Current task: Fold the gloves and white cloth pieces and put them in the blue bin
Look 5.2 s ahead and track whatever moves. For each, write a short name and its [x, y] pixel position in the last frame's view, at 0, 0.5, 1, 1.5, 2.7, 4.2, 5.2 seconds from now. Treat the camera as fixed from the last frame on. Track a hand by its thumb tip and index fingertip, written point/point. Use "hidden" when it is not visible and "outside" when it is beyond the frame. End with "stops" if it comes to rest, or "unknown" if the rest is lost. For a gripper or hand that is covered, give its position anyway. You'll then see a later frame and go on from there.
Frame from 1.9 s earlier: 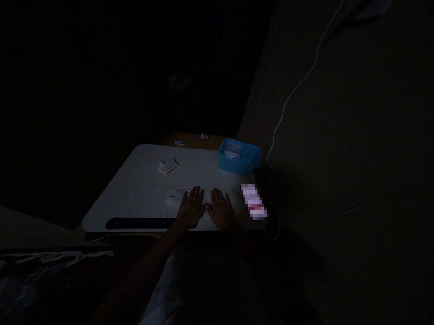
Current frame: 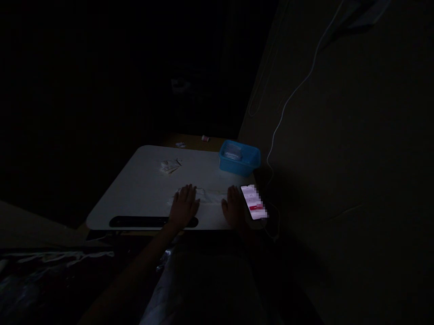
flat white cloth piece: [207, 196] [205, 196] [202, 196] [193, 196] [207, 197] [195, 196] [202, 195]
left hand: [196, 201]/[194, 188] [187, 200]/[183, 188] [187, 197]/[185, 184] [212, 201]/[211, 190] [194, 197]/[195, 183] [217, 203]/[213, 191] [208, 217]/[211, 205]

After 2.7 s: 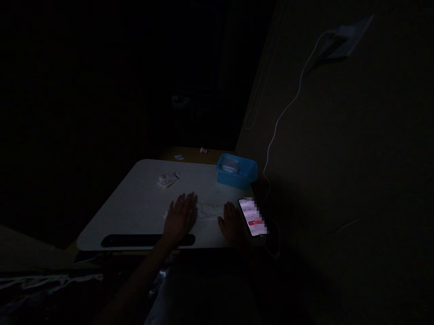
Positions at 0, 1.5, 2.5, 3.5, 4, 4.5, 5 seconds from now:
flat white cloth piece: [205, 212] [193, 210] [200, 210] [214, 210] [209, 209] [192, 209] [198, 211]
left hand: [192, 212]/[193, 198] [216, 217]/[211, 205] [206, 234]/[209, 221] [205, 232]/[205, 217] [223, 229]/[224, 217] [174, 211]/[176, 202] [168, 210]/[172, 202]
right hand: [220, 217]/[225, 205] [224, 217]/[228, 205] [228, 212]/[231, 218] [243, 202]/[242, 199] [240, 201]/[237, 200] [195, 208]/[196, 196] [178, 222]/[185, 204]

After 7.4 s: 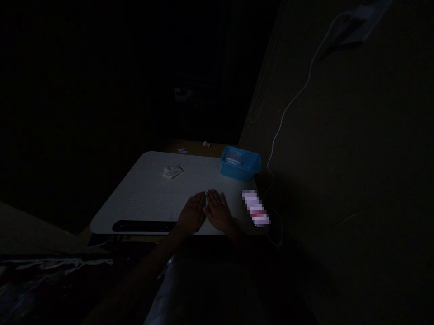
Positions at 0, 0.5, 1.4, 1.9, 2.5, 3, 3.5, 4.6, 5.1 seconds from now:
left hand: [204, 210]/[205, 197] [203, 212]/[202, 200] [206, 219]/[203, 202] [197, 207]/[200, 197] [199, 214]/[198, 202] [199, 214]/[199, 202] [199, 214]/[198, 201] [197, 195]/[197, 187] [206, 197]/[207, 193]
right hand: [204, 208]/[206, 194] [204, 208]/[205, 196] [203, 209]/[204, 197] [209, 210]/[206, 198] [203, 211]/[205, 197] [216, 198]/[218, 189] [214, 203]/[212, 197] [214, 191]/[212, 183] [213, 202]/[210, 200]

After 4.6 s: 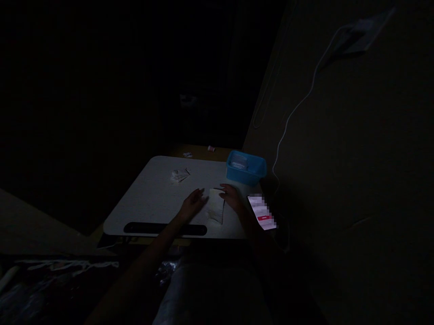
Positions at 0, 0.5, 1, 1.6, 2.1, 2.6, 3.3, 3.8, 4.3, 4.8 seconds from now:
flat white cloth piece: [216, 205] [215, 204] [216, 205] [215, 205] [216, 213] [214, 214] [216, 213] [218, 212] [216, 212] [214, 212]
left hand: [204, 198]/[204, 190] [212, 200]/[213, 197] [210, 204]/[213, 202] [213, 201]/[214, 200] [214, 210]/[216, 206] [206, 214]/[215, 208] [212, 222]/[218, 208] [215, 220]/[217, 207] [214, 223]/[216, 208] [217, 221]/[210, 203]
right hand: [220, 195]/[218, 186] [219, 205]/[216, 204] [221, 206]/[220, 207] [221, 204]/[219, 204] [225, 209]/[219, 205] [230, 215]/[220, 208] [211, 219]/[214, 205] [219, 211]/[217, 203] [210, 215]/[212, 204] [218, 210]/[216, 199]

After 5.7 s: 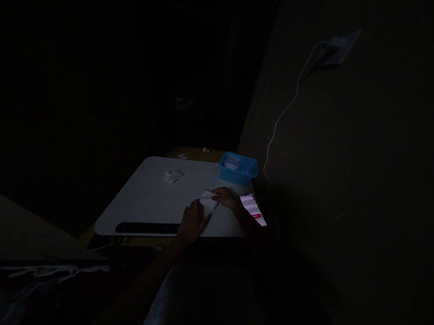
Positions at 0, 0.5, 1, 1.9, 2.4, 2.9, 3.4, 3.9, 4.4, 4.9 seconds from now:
flat white cloth piece: [208, 201] [212, 206] [211, 208] [214, 205] [215, 204] [215, 205] [215, 206] [211, 205] [210, 205] [218, 205]
left hand: [208, 217]/[200, 201] [206, 216]/[209, 204] [203, 225]/[210, 221] [207, 209]/[210, 204] [210, 212]/[212, 204] [211, 217]/[214, 203] [212, 211]/[213, 202] [212, 208]/[214, 199] [212, 199]/[208, 201] [216, 200]/[213, 205]
right hand: [212, 198]/[211, 199] [213, 220]/[209, 211] [213, 220]/[209, 211] [213, 220]/[209, 210] [215, 220]/[209, 211] [207, 212]/[209, 199] [219, 216]/[214, 200] [216, 206]/[211, 204] [216, 203]/[213, 200] [219, 206]/[218, 201]

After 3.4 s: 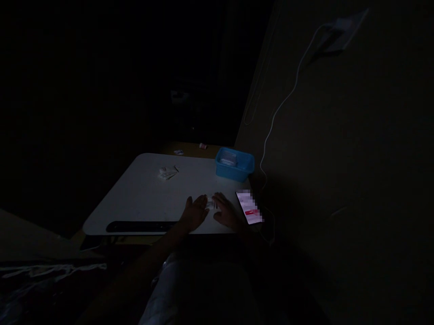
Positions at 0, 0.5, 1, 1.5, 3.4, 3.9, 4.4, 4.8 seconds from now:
flat white cloth piece: [211, 203] [206, 203] [205, 203] [213, 203] [230, 158] stops
left hand: [207, 208]/[208, 199] [207, 206]/[209, 196] [206, 196]/[203, 198] [211, 198]/[208, 202] [225, 158]/[226, 158] [225, 157]/[226, 158] [194, 153]/[195, 148] [169, 181]/[169, 176]
right hand: [215, 212]/[210, 196] [211, 203]/[207, 202] [211, 200]/[208, 197] [215, 203]/[213, 199] [232, 154]/[234, 151] unknown

